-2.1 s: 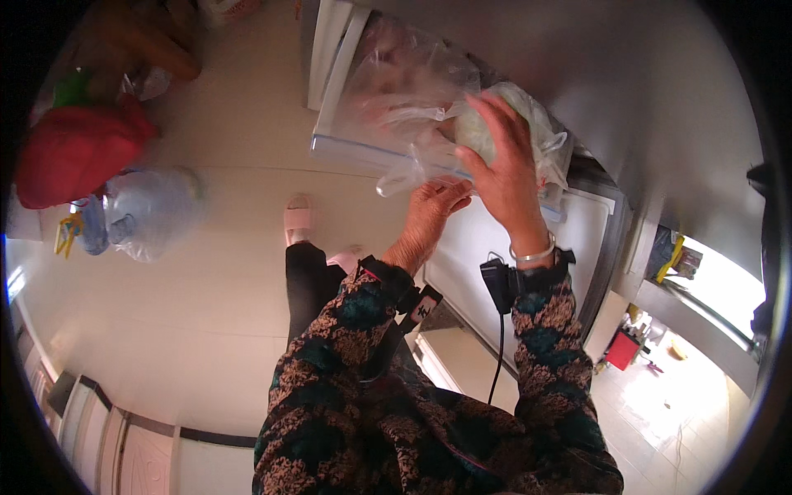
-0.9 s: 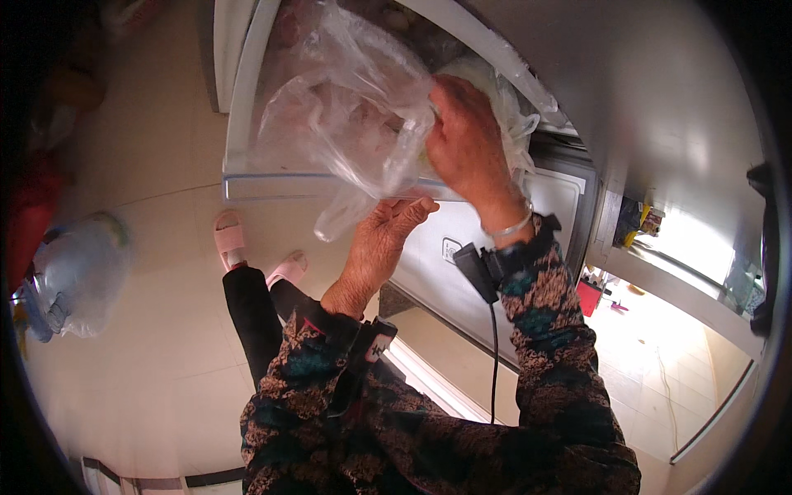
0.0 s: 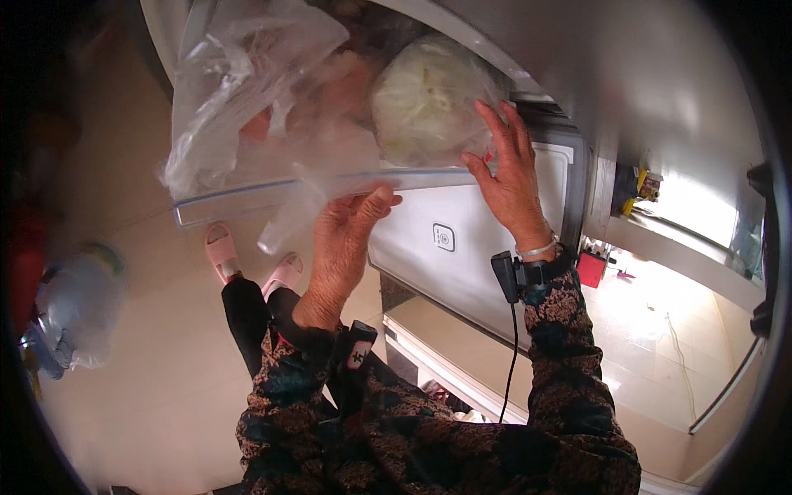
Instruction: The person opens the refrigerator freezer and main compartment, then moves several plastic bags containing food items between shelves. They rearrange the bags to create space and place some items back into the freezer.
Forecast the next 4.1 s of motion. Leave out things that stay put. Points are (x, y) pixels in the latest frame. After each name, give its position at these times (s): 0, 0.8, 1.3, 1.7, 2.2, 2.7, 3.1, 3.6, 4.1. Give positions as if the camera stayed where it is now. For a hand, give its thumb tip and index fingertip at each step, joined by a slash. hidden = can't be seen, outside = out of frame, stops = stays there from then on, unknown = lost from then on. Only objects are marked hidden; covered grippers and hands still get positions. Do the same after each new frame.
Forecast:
cabbage in plastic bag with red print: (429, 101) (411, 111) (394, 113) (367, 133) (343, 306) (304, 297) (278, 338) (254, 334) (263, 330)
crumpled clear bag of pale food: hidden hidden hidden hidden hidden hidden hidden (407, 56) (433, 80)
clear fridge drawer with blue trim: (346, 136) (323, 139) stops
left hand: (384, 189)/(388, 187) (352, 299)/(347, 288) (360, 261)/(354, 252) (323, 175)/(310, 165) (293, 405)/(279, 398) (324, 384)/(327, 328) (321, 398)/(308, 383) (297, 390)/(291, 380) (295, 387)/(291, 371)
right hand: (463, 156)/(479, 104) (461, 133)/(477, 119) (454, 116)/(452, 119) (445, 111)/(445, 114) (407, 362)/(400, 354) (327, 383)/(322, 372) (319, 404)/(316, 389) (381, 74)/(360, 29) (482, 125)/(459, 119)

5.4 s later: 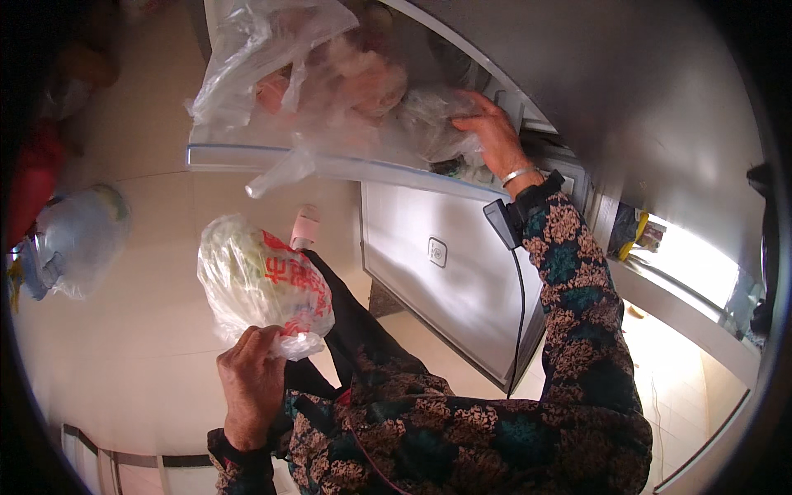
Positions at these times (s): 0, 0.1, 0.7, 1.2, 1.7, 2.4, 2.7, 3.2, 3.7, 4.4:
crumpled clear bag of pale food: (436, 120) (450, 129) (448, 146) (444, 154) (435, 148) (466, 107) (475, 131) (466, 134) (458, 155) (430, 140)
left hand: (273, 354)/(276, 332) (276, 355)/(277, 333) (269, 363)/(274, 341) (274, 358)/(276, 337) (272, 362)/(275, 336) (271, 358)/(276, 335) (272, 361)/(273, 335) (265, 366)/(267, 339) (255, 362)/(259, 339) (253, 361)/(259, 340)
right hand: (453, 120)/(450, 91) (471, 126)/(467, 99) (497, 145)/(480, 128) (474, 150)/(468, 124) (492, 130)/(472, 119) (523, 114)/(496, 112) (526, 158)/(530, 141) (502, 153)/(503, 143) (522, 165)/(505, 152) (457, 196)/(472, 171)

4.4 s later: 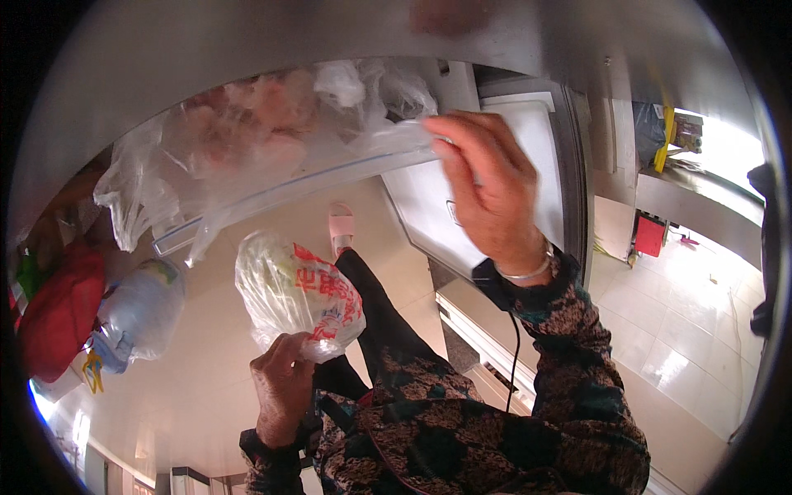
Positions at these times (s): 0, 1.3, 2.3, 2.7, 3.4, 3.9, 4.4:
crumpled clear bag of pale food: (384, 105) (404, 76) (388, 94) (374, 85) (439, 74) (415, 62) (309, 41)
left hand: (306, 359)/(307, 339) (311, 363)/(312, 345) (305, 355)/(308, 338) (307, 353)/(310, 337) (324, 350)/(320, 332) stops
right hand: (437, 150)/(439, 118) (388, 116)/(384, 114) (327, 210)/(288, 154) (357, 149)/(328, 122) (476, 104)/(467, 77) (443, 55)/(436, 36) (479, 62)/(479, 44)

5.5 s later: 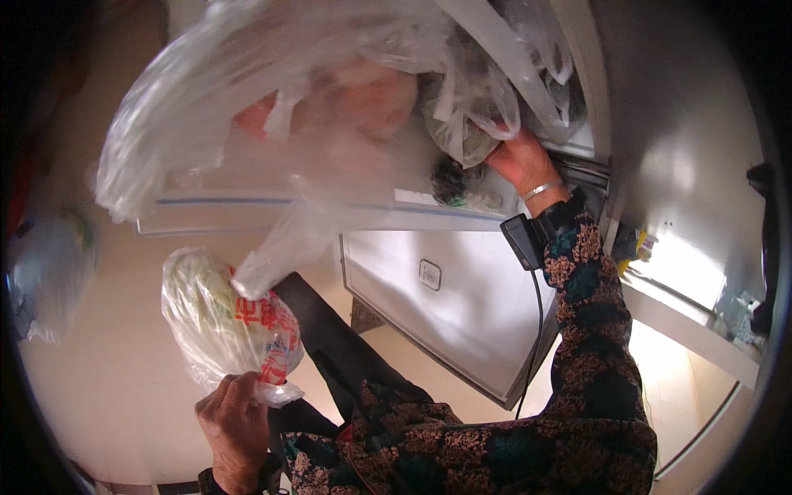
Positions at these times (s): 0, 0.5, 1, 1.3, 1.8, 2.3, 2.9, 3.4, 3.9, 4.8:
cabbage in plastic bag with red print: (231, 322) (231, 321) (229, 325) (230, 323) (240, 324) (254, 339) (351, 349) (491, 253) (282, 348) (512, 243)
oblong plastic bag of green food: (468, 109) (498, 155) (520, 176) (486, 100) (472, 101) (472, 101) hidden hidden hidden hidden
small dark wrapped food bundle: (455, 181) (455, 181) (455, 181) (455, 181) (455, 181) (418, 152) (414, 115) (381, 111) (356, 108) hidden
left hand: (256, 395)/(254, 379) (250, 391)/(247, 378) (249, 392)/(248, 380) (252, 391)/(250, 377) (249, 411)/(250, 396) (261, 432)/(267, 418) (328, 464)/(342, 448) (454, 331)/(450, 314) (254, 462)/(241, 448) (517, 272)/(499, 255)
right hand: (488, 115)/(473, 99) (527, 156)/(494, 151) (533, 169)/(492, 174) (506, 113)/(486, 107) (495, 194)/(473, 193) (422, 172)/(432, 161) (424, 139)/(407, 134) (479, 251)/(430, 221) (347, 126)/(375, 82) (450, 201)/(422, 183)

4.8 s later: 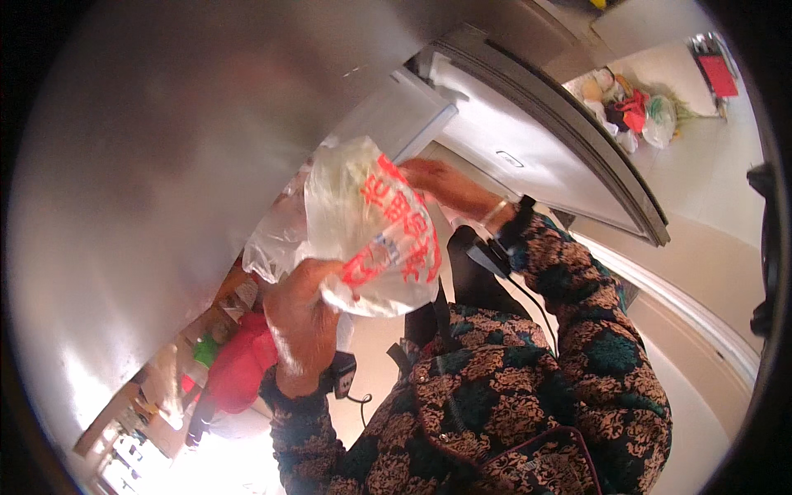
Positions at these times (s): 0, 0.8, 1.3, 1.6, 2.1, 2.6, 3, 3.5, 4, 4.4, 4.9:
cabbage in plastic bag with red print: (371, 229) (380, 140) (370, 132) (366, 124) (352, 130) (338, 151) (355, 135) (369, 123) (373, 102) (383, 87) (376, 72)
clear fridge drawer with blue trim: (371, 142) (371, 142) (371, 142) (371, 142) (371, 142) (371, 142) (371, 142) (371, 142) (371, 142) (371, 142) (371, 116)
left hand: (344, 277)/(340, 270) (353, 138)/(353, 120) (353, 124)/(353, 105) (361, 140)/(363, 108) (356, 168)/(308, 130) (317, 155)/(295, 150) (310, 137)/(294, 121) (324, 147)/(289, 125) (340, 148)/(305, 108) (339, 150)/(307, 110) (355, 227)/(365, 220)
right hand: (395, 177)/(382, 178) (395, 138)/(389, 146) (375, 116)/(377, 105) (360, 147)/(363, 142) (372, 129)/(369, 102) (355, 129)/(351, 115) (380, 157)/(385, 146) (392, 145)/(392, 122) (399, 153)/(398, 128) (417, 132)/(416, 110) (412, 149)/(424, 141)

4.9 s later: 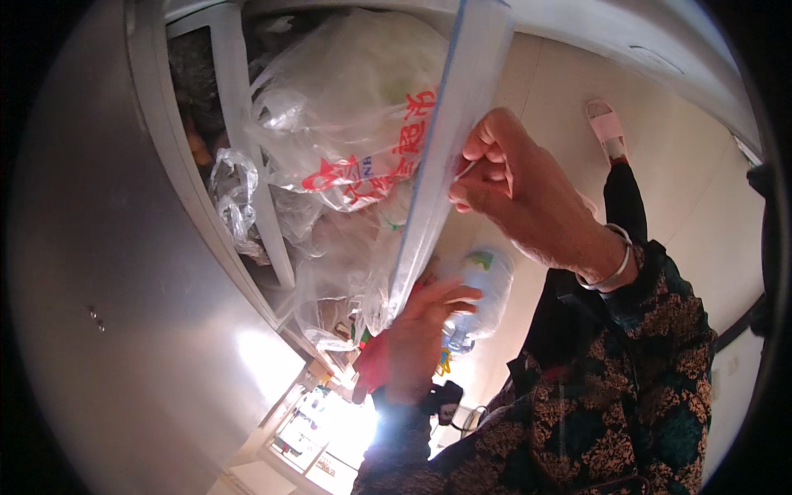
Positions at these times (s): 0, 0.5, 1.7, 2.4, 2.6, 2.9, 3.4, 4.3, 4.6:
cabbage in plastic bag with red print: (346, 111) (346, 111) (346, 111) (354, 143) (340, 194) (407, 320) (459, 399) (500, 319) (523, 300)
large translucent bag of pink meat: (344, 254) (344, 254) (344, 254) (344, 254) (344, 254) (344, 254) (344, 254) (385, 191) (382, 171)
clear fridge drawer with blue trim: (377, 173) (353, 166) (404, 189) (394, 164) (390, 170) (380, 151) (400, 173) (407, 174) (407, 174)
left hand: (422, 304)/(441, 268) (382, 261)/(385, 219) (445, 295)/(461, 272) (371, 195)/(354, 202) (344, 255)/(328, 260) (386, 389)/(364, 385) (460, 434)/(443, 429) (529, 352)/(516, 367) (549, 334)/(543, 348)
right hand: (457, 186)/(474, 159) (420, 161)/(435, 152) (491, 129)/(480, 144) (461, 165)/(460, 170) (460, 176)/(456, 181) (465, 190)/(462, 186) (476, 148)/(469, 149) (370, 158)/(315, 142) (338, 128)/(340, 121)

